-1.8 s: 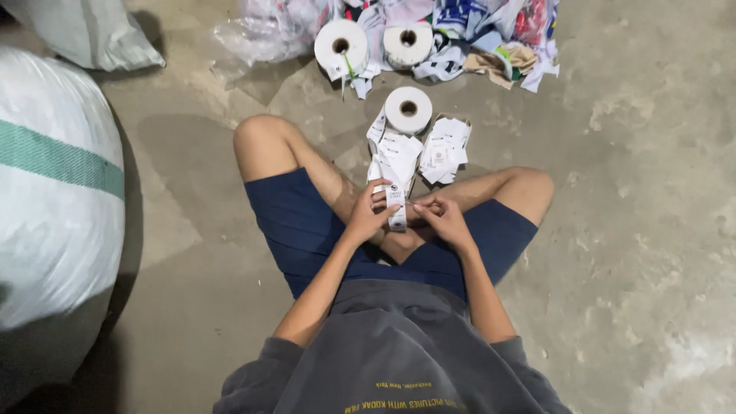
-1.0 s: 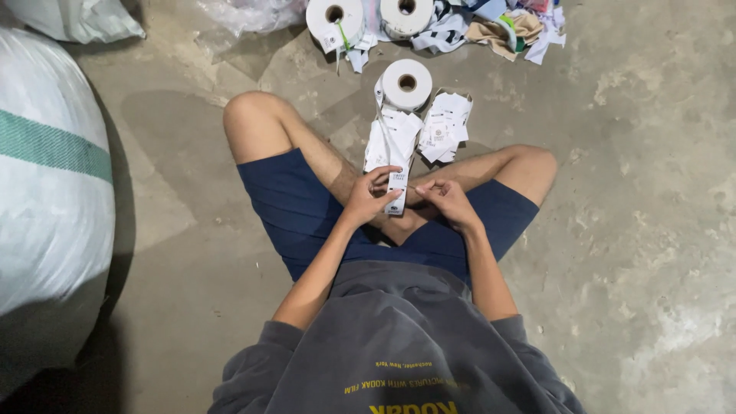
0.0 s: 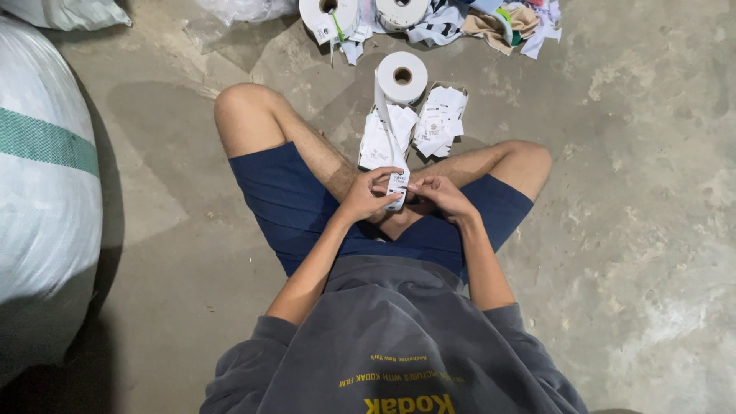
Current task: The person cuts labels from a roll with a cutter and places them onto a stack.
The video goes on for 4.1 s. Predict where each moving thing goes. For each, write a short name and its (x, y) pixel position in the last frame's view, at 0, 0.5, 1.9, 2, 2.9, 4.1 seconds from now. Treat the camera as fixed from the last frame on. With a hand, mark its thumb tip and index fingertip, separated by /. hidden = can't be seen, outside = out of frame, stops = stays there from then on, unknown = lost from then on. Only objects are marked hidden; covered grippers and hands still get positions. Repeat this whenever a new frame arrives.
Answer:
white printed label strip: (398, 184) (398, 184) (398, 184) (398, 184) (398, 183) (390, 166)
left hand: (402, 200)/(403, 170) (403, 201)/(403, 170) (402, 201)/(403, 171) (402, 201)/(403, 170) (404, 201)/(405, 172) (395, 180)/(383, 151)

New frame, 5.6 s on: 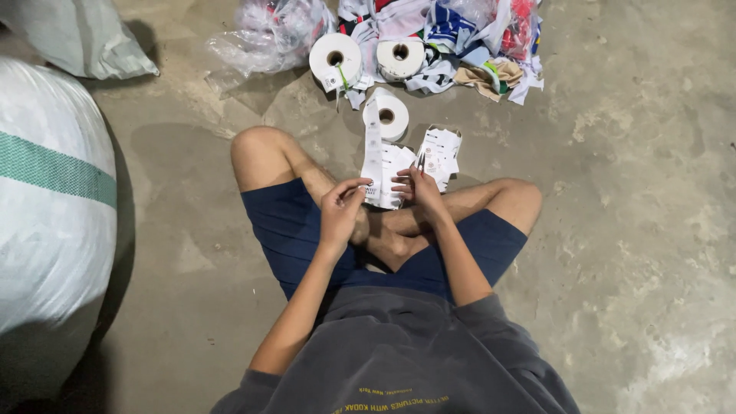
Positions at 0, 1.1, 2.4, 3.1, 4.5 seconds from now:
red-handled snip cutter: (421, 168) (402, 225) (413, 223) (419, 217) (418, 234)
white printed label strip: (371, 173) (393, 203) (382, 217) (380, 220) (398, 226)
left hand: (363, 188)/(368, 178) (388, 215)/(387, 203) (381, 212)/(379, 207) (387, 221)/(383, 204) (402, 241)/(404, 214)
right hand: (412, 166)/(397, 173) (388, 224)/(392, 250) (403, 218)/(385, 222) (412, 217)/(410, 209) (407, 236)/(406, 228)

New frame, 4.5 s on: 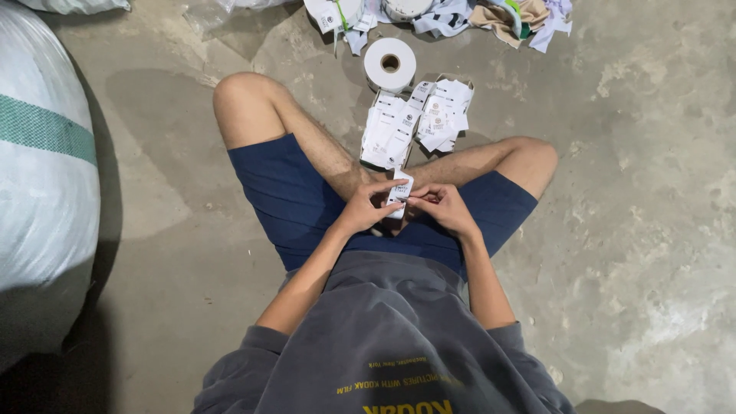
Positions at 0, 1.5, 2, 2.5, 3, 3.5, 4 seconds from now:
red-handled snip cutter: (421, 198) (420, 194) (420, 195) (419, 195) (448, 168) (431, 125) (426, 151)
white printed label strip: (400, 190) (403, 185) (405, 188) (405, 184) (384, 156) (331, 136) (387, 165)
cut white label: hidden hidden hidden (399, 213) (411, 178) (407, 140) hidden
left hand: (404, 206)/(407, 177) (407, 201)/(412, 170) (407, 204)/(412, 176) (406, 207)/(409, 176) (391, 179)/(385, 151) (313, 141)/(292, 122) (385, 182)/(375, 157)
right hand: (409, 200)/(408, 191) (409, 194)/(408, 190) (406, 197)/(408, 194) (407, 196)/(408, 195) (430, 165)/(434, 177) (415, 130)/(422, 143) (419, 147)/(411, 168)

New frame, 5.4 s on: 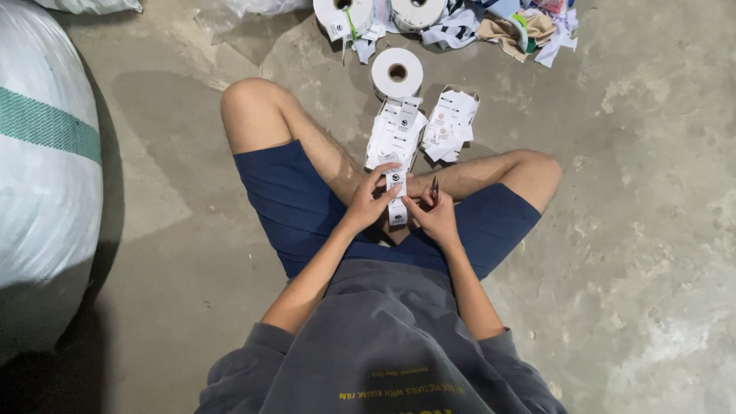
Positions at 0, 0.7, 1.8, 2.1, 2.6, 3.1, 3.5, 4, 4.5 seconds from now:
red-handled snip cutter: (435, 191) (440, 191) (424, 204) stops
left hand: (401, 186)/(401, 163) (402, 185)/(406, 171) (405, 207)/(409, 181) (408, 209)/(413, 183) (408, 208)/(411, 182) (411, 211)/(415, 184) (410, 209)/(415, 183) (407, 205)/(411, 180) (412, 210)/(418, 184)
right hand: (406, 198)/(432, 207) (413, 188)/(431, 203) (415, 203)/(414, 195) stops

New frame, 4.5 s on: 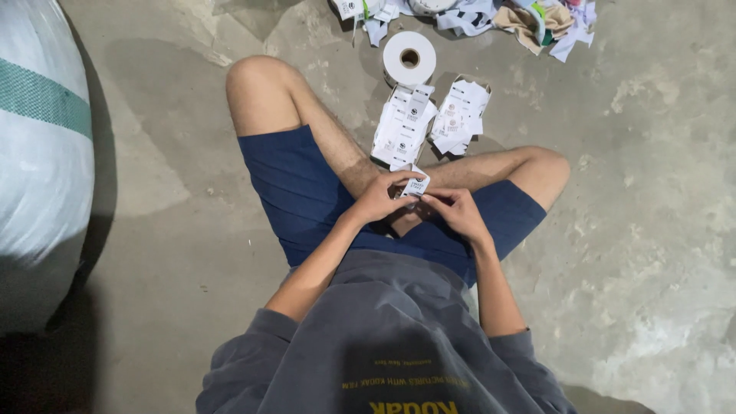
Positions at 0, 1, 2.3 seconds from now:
red-handled snip cutter: (435, 199) (428, 196) (455, 151)
white printed label strip: (415, 184) (418, 184) (362, 121)
left hand: (418, 202)/(426, 176) (419, 204)/(428, 178) (342, 135)/(342, 122)
right hand: (421, 196)/(417, 188) (416, 195)/(412, 192) (442, 152)/(445, 165)

